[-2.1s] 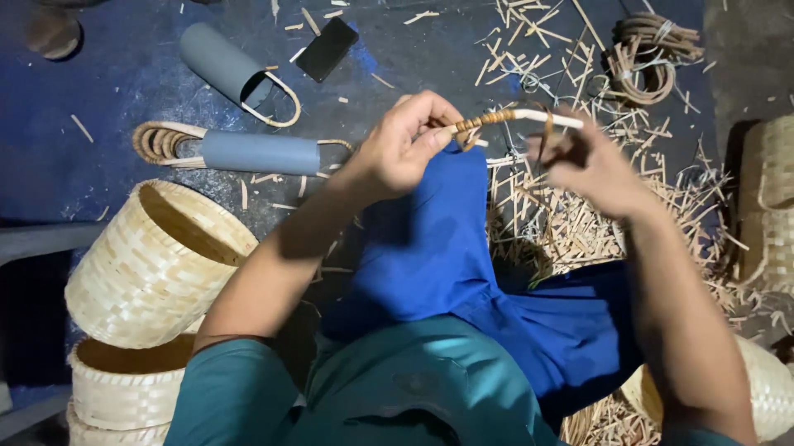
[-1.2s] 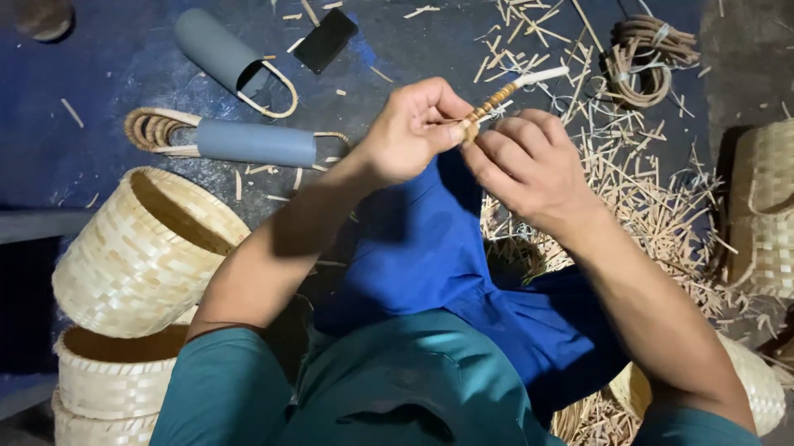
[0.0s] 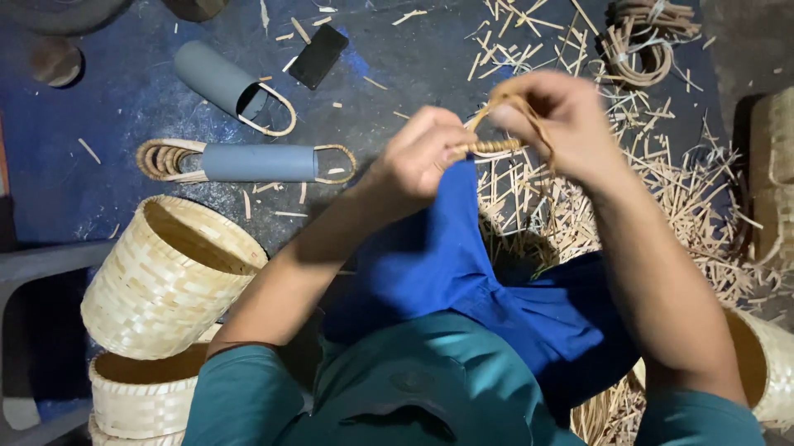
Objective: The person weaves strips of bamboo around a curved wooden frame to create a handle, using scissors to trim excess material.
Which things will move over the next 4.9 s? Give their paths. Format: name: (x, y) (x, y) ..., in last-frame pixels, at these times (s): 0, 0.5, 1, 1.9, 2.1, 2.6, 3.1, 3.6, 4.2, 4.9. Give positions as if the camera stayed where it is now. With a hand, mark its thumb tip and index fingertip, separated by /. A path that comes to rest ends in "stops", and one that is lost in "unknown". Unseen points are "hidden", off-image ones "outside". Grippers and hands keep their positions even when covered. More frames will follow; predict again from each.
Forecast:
curved pale wooden handle frame: (481, 147) (445, 97) (461, 99) (480, 157) (489, 146) (476, 102) (465, 99) (466, 112) (476, 113) (467, 148)
thin brown bamboo strip: (511, 102) (449, 124) (459, 140) (483, 151) (488, 142) (463, 158) (452, 124) (490, 119) (464, 137) (450, 143)
left hand: (461, 147)/(467, 135) (422, 110)/(432, 99) (442, 114)/(447, 104) (467, 161)/(476, 146) (469, 150)/(482, 138) (447, 119)/(458, 105) (439, 121)/(448, 104) (443, 125)/(454, 110) (455, 129)/(463, 117) (451, 155)/(451, 148)
right hand: (500, 109)/(502, 104) (543, 139)/(550, 123) (529, 145)/(531, 131) (473, 125)/(469, 133) (497, 115)/(501, 107) (565, 141)/(568, 126) (563, 120)/(567, 112) (573, 102)/(575, 99) (475, 168)/(461, 152) (460, 129)/(475, 132)

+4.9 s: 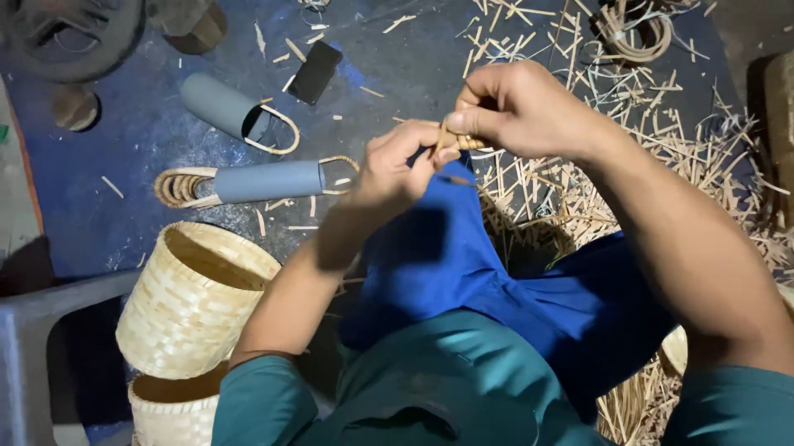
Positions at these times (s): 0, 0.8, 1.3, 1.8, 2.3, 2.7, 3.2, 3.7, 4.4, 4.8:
curved pale wooden handle frame: (462, 142) (445, 123) (449, 93) (451, 110) (475, 139) (540, 69) (578, 137) (591, 53) (587, 62) (605, 112)
thin brown bamboo strip: (444, 139) (435, 92) (451, 134) (449, 153) (461, 154) (511, 99) (579, 115) (559, 90) (548, 103) (574, 111)
left hand: (447, 151)/(445, 143) (421, 134)/(428, 122) (429, 122)/(431, 108) (436, 149)/(452, 130) (451, 148)/(462, 131) (506, 80)/(517, 66) (562, 130)/(562, 123) (559, 53)/(572, 36) (555, 63)/(570, 47) (578, 108)/(590, 100)
right hand: (453, 125)/(470, 126) (494, 141)/(492, 127) (502, 182)/(505, 159) (459, 162)/(460, 172) (470, 162)/(461, 169) (526, 134)/(502, 129) (604, 110)/(601, 94) (570, 135)/(549, 126) (545, 169)/(548, 147) (598, 106)/(592, 110)

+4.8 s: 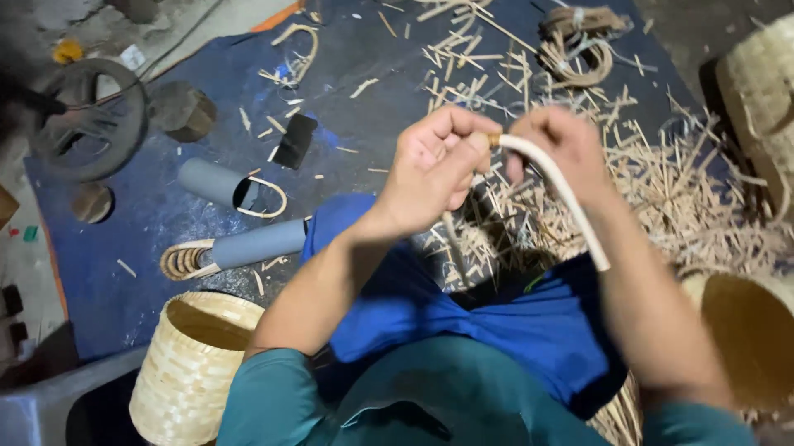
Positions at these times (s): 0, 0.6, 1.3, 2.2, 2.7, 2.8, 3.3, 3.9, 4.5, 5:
curved pale wooden handle frame: (502, 141) (471, 128) (457, 146) (474, 161) (450, 140) (449, 137) (451, 133) (455, 148) (471, 184) (453, 154)
thin brown bamboo strip: (494, 141) (470, 148) (447, 147) (473, 161) (448, 156) (450, 157) (460, 162) (452, 166) (484, 160) (449, 181)
left hand: (477, 143)/(488, 133) (454, 131)/(459, 120) (434, 153)/(445, 141) (455, 163)/(465, 158) (432, 144)/(440, 137) (430, 142)/(438, 133) (426, 140)/(438, 129) (435, 148)/(447, 139) (449, 183)/(457, 173) (434, 156)/(441, 147)
right hand: (512, 133)/(510, 137) (489, 171)/(477, 163) (494, 145)/(483, 143) (499, 152)/(496, 152) (461, 190)/(455, 172) (462, 187)/(455, 170) (479, 191)/(477, 192) (473, 197)/(469, 193) (511, 145)/(502, 154) (462, 224)/(460, 234)

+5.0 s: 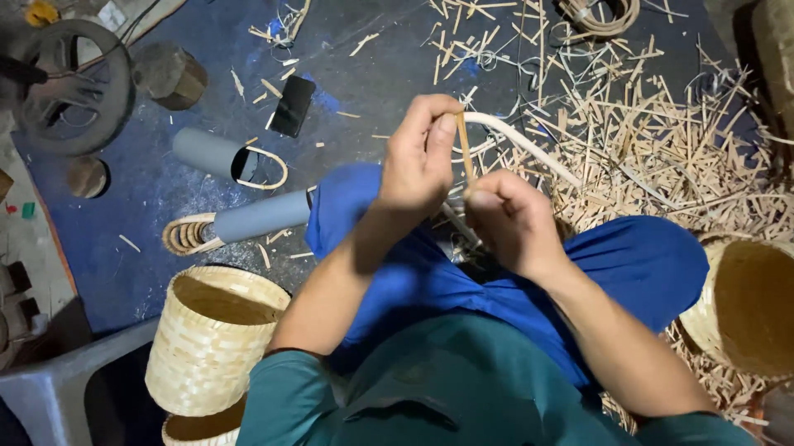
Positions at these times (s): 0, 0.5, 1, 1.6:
curved pale wooden handle frame: (471, 118) (485, 161) (468, 122) (493, 142)
thin brown bamboo strip: (465, 149) (491, 132) (468, 148) (495, 146)
left hand: (449, 121)/(457, 110) (470, 156)/(478, 151) (446, 123)/(460, 111) (473, 145)/(478, 140)
right hand: (479, 198)/(476, 208) (521, 112)/(519, 103) (489, 180)/(478, 177) (520, 165)/(519, 153)

